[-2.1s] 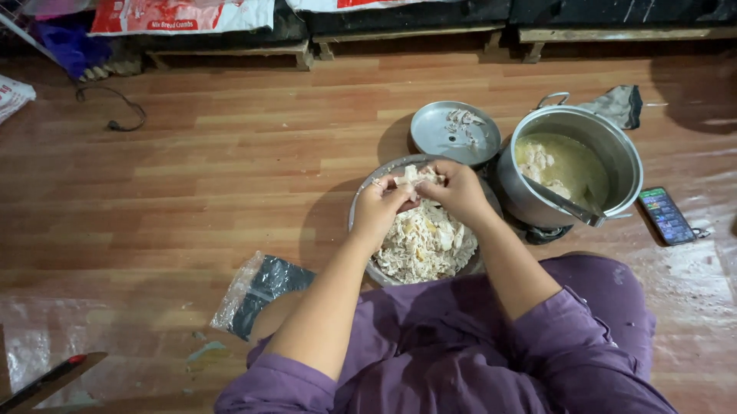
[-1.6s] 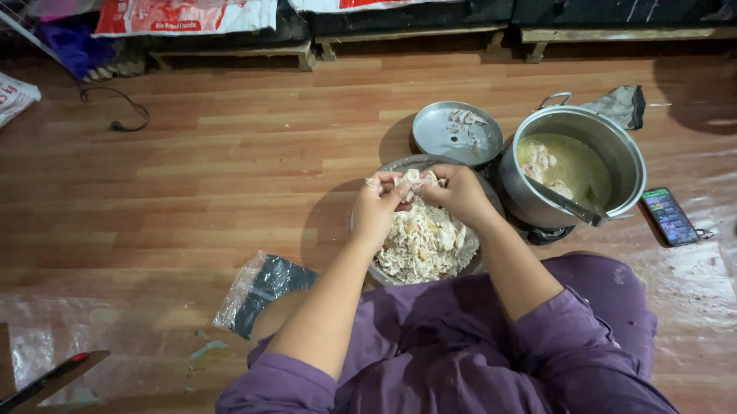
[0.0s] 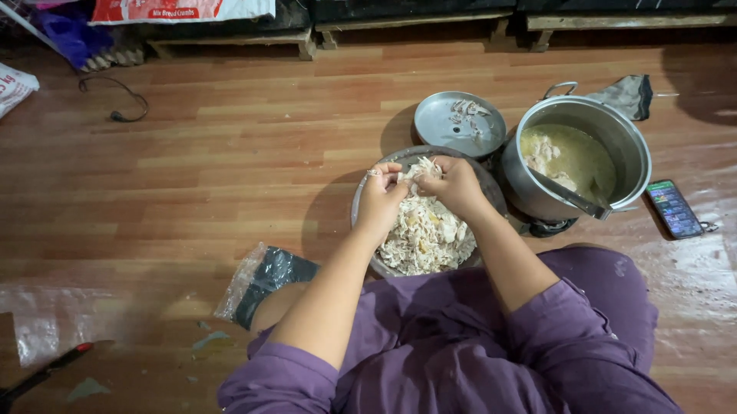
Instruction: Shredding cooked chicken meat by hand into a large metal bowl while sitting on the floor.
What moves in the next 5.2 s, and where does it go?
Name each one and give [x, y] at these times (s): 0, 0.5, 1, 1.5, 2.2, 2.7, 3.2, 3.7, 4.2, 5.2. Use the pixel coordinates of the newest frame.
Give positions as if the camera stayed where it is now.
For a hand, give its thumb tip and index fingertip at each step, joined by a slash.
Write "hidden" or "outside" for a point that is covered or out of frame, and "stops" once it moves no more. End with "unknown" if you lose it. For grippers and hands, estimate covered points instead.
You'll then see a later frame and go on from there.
piece of cooked chicken: [419, 173] [420, 173] [419, 175] [420, 176] [406, 206] [454, 212] [439, 231] [419, 185] [410, 170] [420, 161]
left hand: [404, 185]/[396, 169] [408, 181]/[407, 176] [403, 181]/[395, 167] [403, 180]/[383, 163] [406, 193]/[397, 179] [406, 183]/[401, 175] [407, 181]/[403, 175] [413, 185]/[392, 180] [412, 176]/[403, 160] [401, 160]/[399, 151]
right hand: [412, 184]/[416, 176] [418, 183]/[420, 178] [423, 186]/[420, 176] [432, 172]/[425, 166] [418, 194]/[417, 190] [442, 240]/[445, 226] [435, 239]/[434, 228] [418, 199]/[424, 165] [422, 182]/[416, 169] [429, 175]/[427, 154]

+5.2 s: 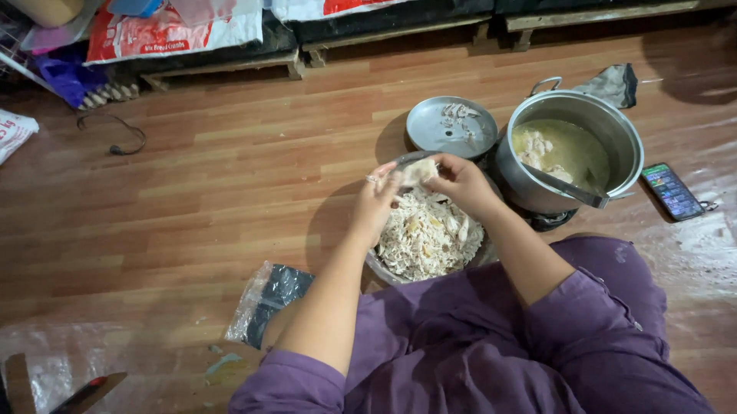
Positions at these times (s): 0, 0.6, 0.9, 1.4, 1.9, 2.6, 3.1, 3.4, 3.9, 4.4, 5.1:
piece of cooked chicken: [418, 173] [438, 160] [416, 184] [410, 178] [402, 189] [402, 187] [401, 184] [402, 185] [402, 187] [409, 187] [400, 190]
left hand: [399, 173]/[397, 164] [395, 192]/[398, 181] [413, 189]/[407, 179] [402, 185]/[399, 171] [400, 190]/[392, 181] [401, 181]/[401, 184] [394, 190]/[387, 182] [400, 187]/[392, 181] [410, 198]/[403, 189] [416, 193]/[409, 190] [405, 202]/[402, 193]
right hand: [428, 185]/[425, 164] [447, 162]/[445, 157] [419, 197]/[420, 178] [424, 186]/[423, 172] [434, 174]/[432, 166] [415, 196]/[413, 179] [426, 169]/[425, 167] [423, 180]/[421, 173] [419, 193]/[418, 189] [427, 181]/[425, 180] [416, 199]/[413, 194]

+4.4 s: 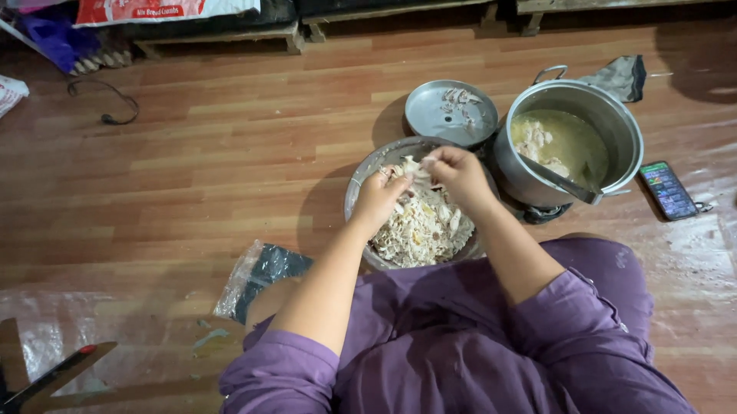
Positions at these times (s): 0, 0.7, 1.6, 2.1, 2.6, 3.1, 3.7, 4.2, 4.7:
left hand: [414, 178]/[408, 174] [403, 187]/[400, 177] [404, 177]/[396, 170] [395, 177]/[389, 171] [401, 185]/[398, 176] [401, 182]/[393, 173] [398, 178]/[393, 167] [393, 179]/[382, 169] [393, 177]/[391, 172]
right hand: [426, 165]/[424, 164] [414, 184]/[411, 178] [420, 172]/[420, 166] [446, 163]/[440, 150] [416, 182]/[411, 172] [409, 185]/[405, 175] [424, 173]/[420, 168] [430, 162]/[423, 155] [408, 185]/[409, 172]

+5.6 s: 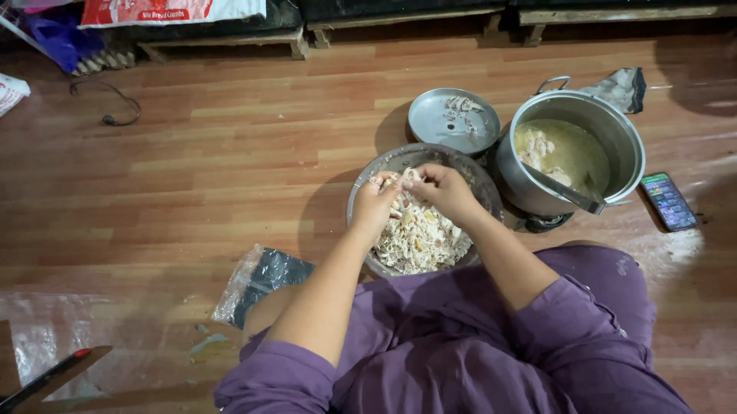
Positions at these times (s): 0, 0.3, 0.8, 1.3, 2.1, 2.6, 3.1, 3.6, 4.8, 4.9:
right hand: [412, 187]/[407, 180] [416, 189]/[411, 179] [413, 192]/[412, 183] [411, 192]/[411, 185] [429, 177]/[425, 177] [413, 188]/[412, 185] [413, 186]/[413, 179] [428, 176]/[424, 171] [414, 187]/[413, 182] [421, 184]/[416, 178]

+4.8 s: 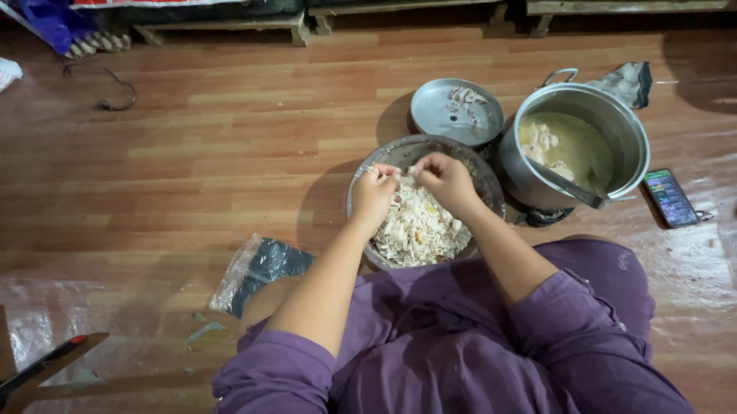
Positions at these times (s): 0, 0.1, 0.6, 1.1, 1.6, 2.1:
left hand: [395, 178]/[395, 175] [393, 179]/[394, 174] [395, 180]/[389, 168] [375, 156]/[389, 156] [407, 177]/[400, 159] [411, 176]/[401, 180]
right hand: [416, 178]/[415, 172] [423, 174]/[418, 168] [412, 182]/[411, 173] [396, 198]/[400, 172] [406, 187]/[414, 166] [413, 182]/[414, 168]

